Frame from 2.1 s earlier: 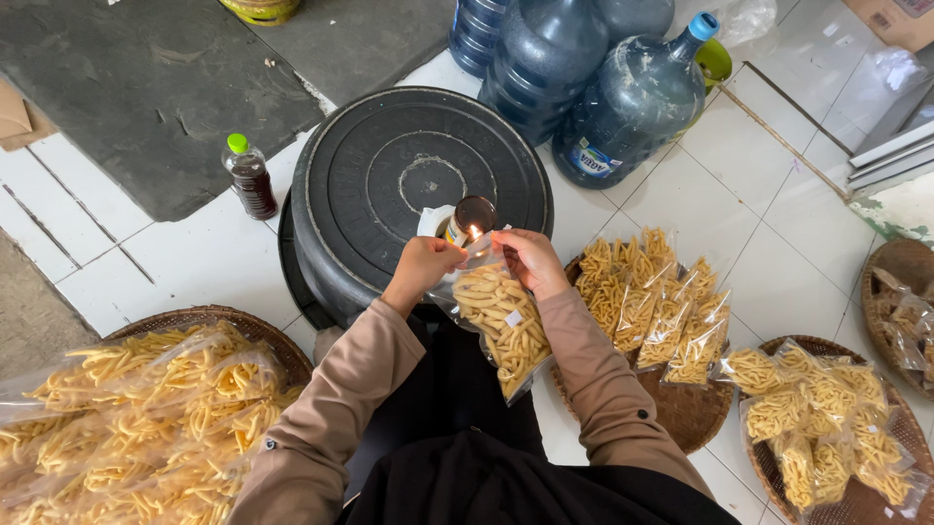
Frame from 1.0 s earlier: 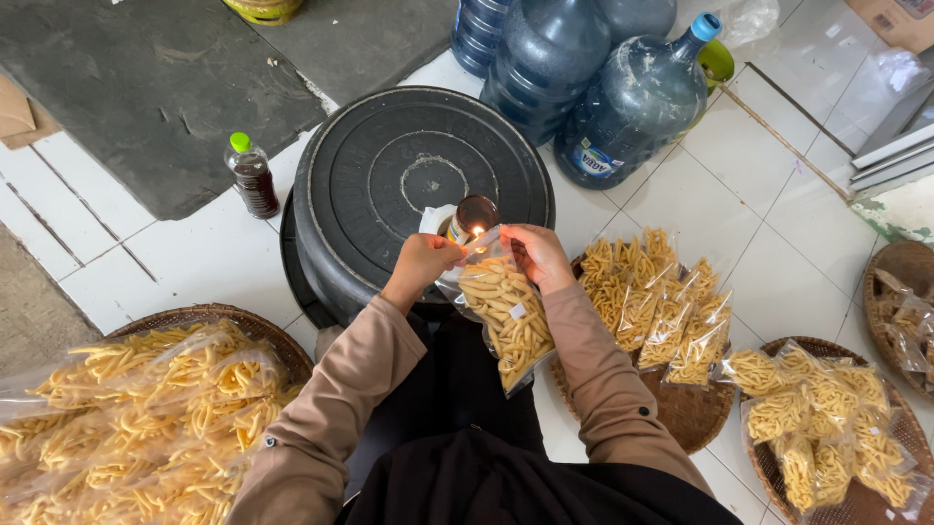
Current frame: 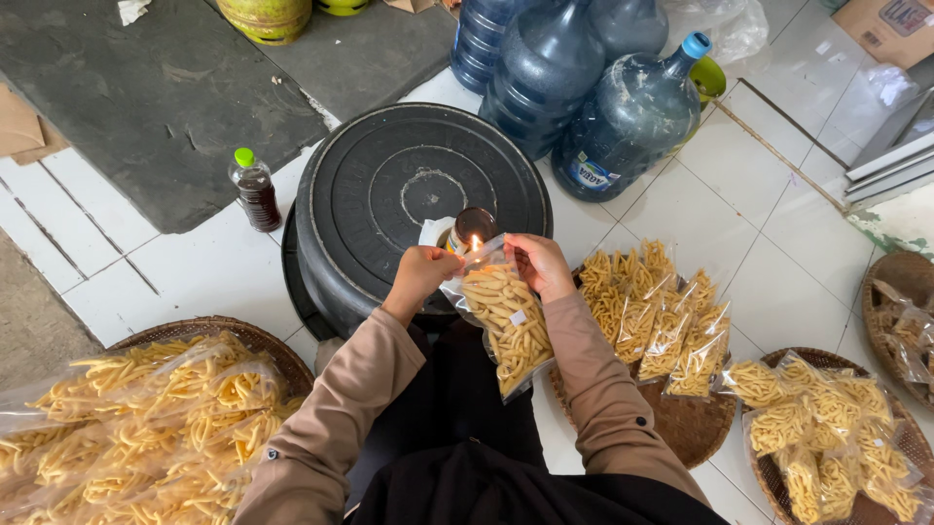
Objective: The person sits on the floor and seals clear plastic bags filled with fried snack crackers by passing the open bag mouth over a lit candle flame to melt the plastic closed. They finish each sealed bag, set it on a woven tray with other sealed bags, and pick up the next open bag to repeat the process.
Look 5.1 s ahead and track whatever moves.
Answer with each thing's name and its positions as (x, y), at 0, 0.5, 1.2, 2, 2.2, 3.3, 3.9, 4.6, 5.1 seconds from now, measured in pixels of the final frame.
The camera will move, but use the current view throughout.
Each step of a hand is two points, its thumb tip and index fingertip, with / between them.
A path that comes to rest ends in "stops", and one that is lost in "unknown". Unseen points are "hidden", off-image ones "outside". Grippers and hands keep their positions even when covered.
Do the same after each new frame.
clear bag of crackers with white sticker: (504, 315) (505, 313) (509, 309) (515, 310) stops
left hand: (466, 254)/(468, 262) (468, 252)/(467, 260) (469, 247)/(449, 237) (472, 246)/(448, 238) (474, 247)/(449, 238) (484, 246)/(452, 245) (482, 246)/(453, 243) (476, 245)/(447, 246) (470, 243)/(442, 241)
right hand: (505, 230)/(505, 234) (511, 228)/(510, 231) (521, 226)/(520, 227) (536, 227)/(534, 228) (540, 227)/(538, 229) (558, 234)/(557, 235) (557, 234)/(555, 235) (549, 230)/(549, 231) (543, 226)/(542, 227)

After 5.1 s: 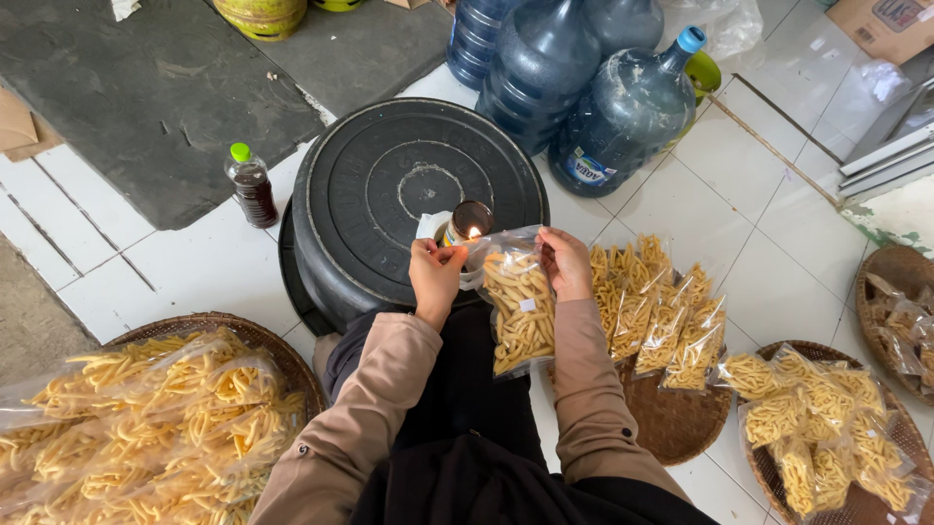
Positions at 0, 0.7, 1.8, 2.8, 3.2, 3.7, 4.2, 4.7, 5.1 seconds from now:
clear bag of crackers with white sticker: (518, 300) (513, 299) (505, 302) (496, 303) stops
left hand: (467, 237)/(439, 235) (458, 240)/(431, 240) (448, 247)/(420, 249) (434, 257)/(411, 255) (434, 255)/(414, 253) (460, 248)/(460, 245) (453, 256)/(456, 254) (454, 250)/(457, 251) (458, 248)/(460, 249)
right hand: (540, 220)/(538, 221) (530, 217)/(529, 217) (516, 217)/(515, 218) (501, 219)/(499, 222) (500, 219)/(497, 222) (493, 221)/(493, 225) (488, 231)/(485, 234) (490, 226)/(488, 231) (494, 224)/(491, 229)

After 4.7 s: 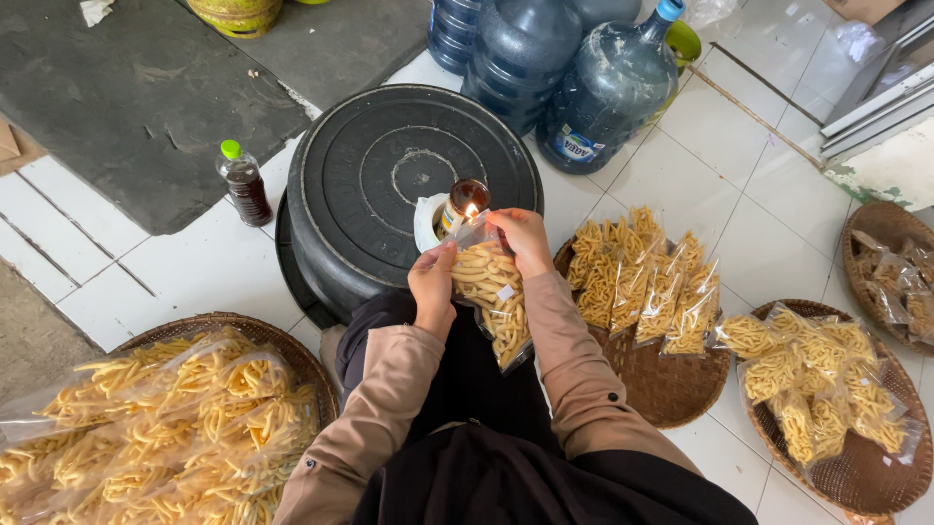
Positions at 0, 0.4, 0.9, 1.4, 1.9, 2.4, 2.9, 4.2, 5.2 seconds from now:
clear bag of crackers with white sticker: (492, 289) (492, 286) (494, 285) (498, 282) (499, 281) (503, 279) (507, 279) (509, 274) (499, 281)
left hand: (452, 233)/(454, 234) (455, 231)/(458, 232) (460, 228)/(462, 231) (463, 223)/(465, 227) (466, 223)/(467, 224) (464, 225)/(471, 223) (470, 226)/(475, 221) (457, 217)/(474, 225) (435, 242)/(458, 240)
right hand: (485, 207)/(483, 212) (489, 205)/(486, 210) (494, 203)/(492, 208) (498, 200)/(496, 206) (501, 199)/(499, 204) (504, 197)/(502, 202) (511, 197)/(509, 201) (513, 190)/(512, 196) (490, 199)/(490, 206)

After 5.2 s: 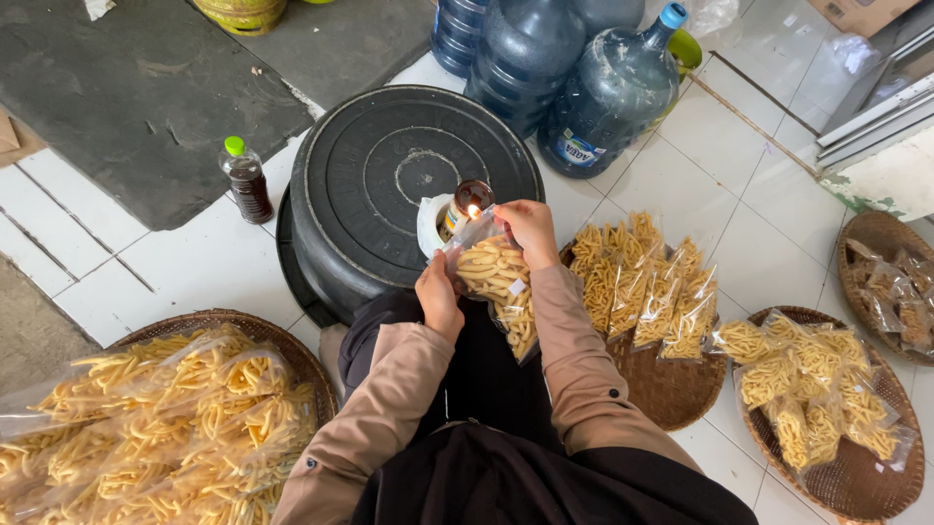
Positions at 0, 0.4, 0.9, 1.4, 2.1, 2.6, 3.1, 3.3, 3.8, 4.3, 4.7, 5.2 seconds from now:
clear bag of crackers with white sticker: (499, 283) (502, 281) (510, 285) (506, 284) (501, 278) (498, 279) (496, 281) (497, 282) (496, 282) (505, 275) (512, 269) (521, 264)
left hand: (437, 243)/(459, 241) (468, 231)/(466, 225) (470, 230)/(475, 227) (465, 228)/(472, 225) (456, 224)/(466, 222) (452, 227)/(464, 226) (446, 231)/(460, 232) (444, 238)/(457, 236) (453, 243)/(458, 239) (467, 225)/(471, 223) (480, 215)/(482, 217) (488, 220)/(493, 228)
right hand: (492, 201)/(492, 207) (494, 199)/(495, 206) (488, 219)/(484, 219) (492, 216)/(491, 217) (486, 210)/(490, 212) (489, 205)/(489, 212) (484, 206)/(486, 212) (480, 210)/(483, 215) (477, 209)/(482, 215) (496, 199)/(500, 204) (511, 195)/(515, 202) (531, 193)/(532, 198)

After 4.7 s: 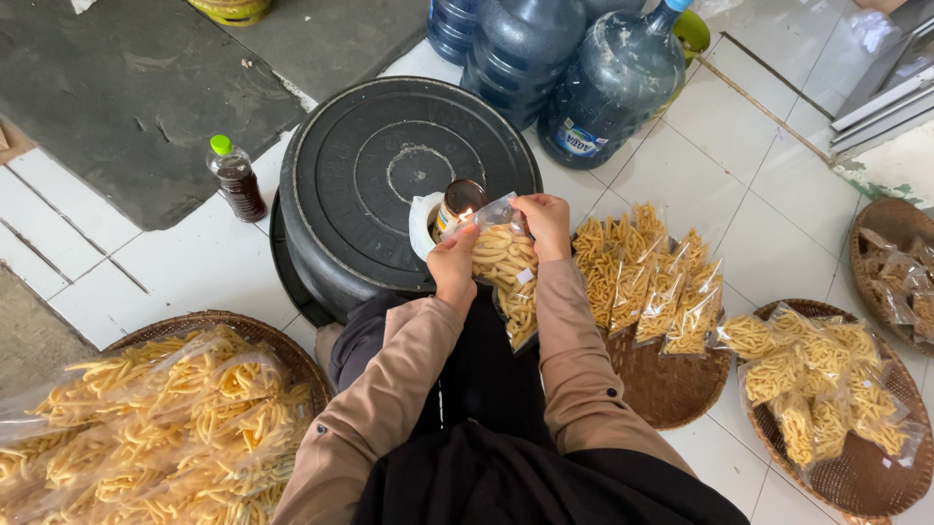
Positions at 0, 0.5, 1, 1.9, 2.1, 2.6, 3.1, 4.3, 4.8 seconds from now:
clear bag of crackers with white sticker: (506, 270) (516, 268) (536, 288) (481, 347) (476, 385) (507, 392) (556, 403) (849, 420) (849, 420)
left hand: (475, 211)/(478, 214) (483, 217)/(490, 224) (502, 250)/(512, 246) (444, 329)/(456, 326) (469, 381)/(440, 323) (515, 375)/(526, 364) (597, 376)/(605, 370) (536, 363)/(541, 351) (548, 370)/(554, 359)
right hand: (508, 190)/(512, 197) (528, 188)/(530, 192) (598, 225)/(599, 222) (537, 346)/(545, 306) (502, 348)/(496, 343) (545, 382)/(546, 366) (651, 403)/(651, 397) (532, 335)/(544, 305) (554, 400)/(548, 365)

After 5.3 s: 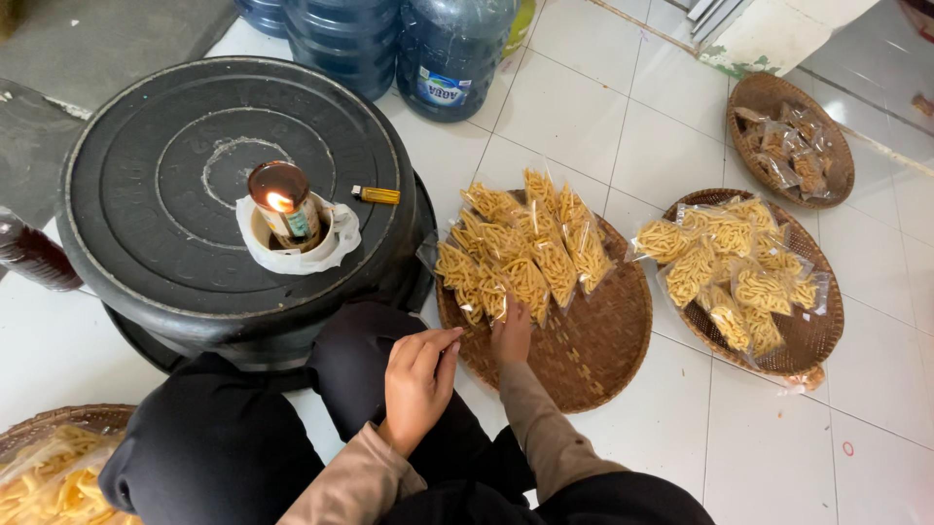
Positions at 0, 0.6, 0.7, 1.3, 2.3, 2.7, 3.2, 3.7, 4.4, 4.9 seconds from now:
clear bag of yellow crackers: (493, 287) (475, 294) (488, 279) outside (280, 446) (291, 446) (321, 422) outside outside outside
left hand: (455, 343)/(456, 332) (455, 334)/(457, 322) (454, 337)/(447, 317) (406, 424)/(352, 315) (368, 381)/(273, 324) (293, 424)/(295, 333) (381, 382)/(296, 312) (378, 396)/(353, 342) (327, 379)/(356, 350) (332, 370)/(357, 353)
right hand: (494, 308)/(508, 277) (503, 266)/(509, 262) (537, 261)/(538, 258) (454, 275)/(448, 276) (374, 374)/(373, 309) (419, 336)/(363, 332) (421, 298)/(368, 307) (413, 359)/(377, 304) (381, 411)/(399, 393) (407, 423)/(408, 388)

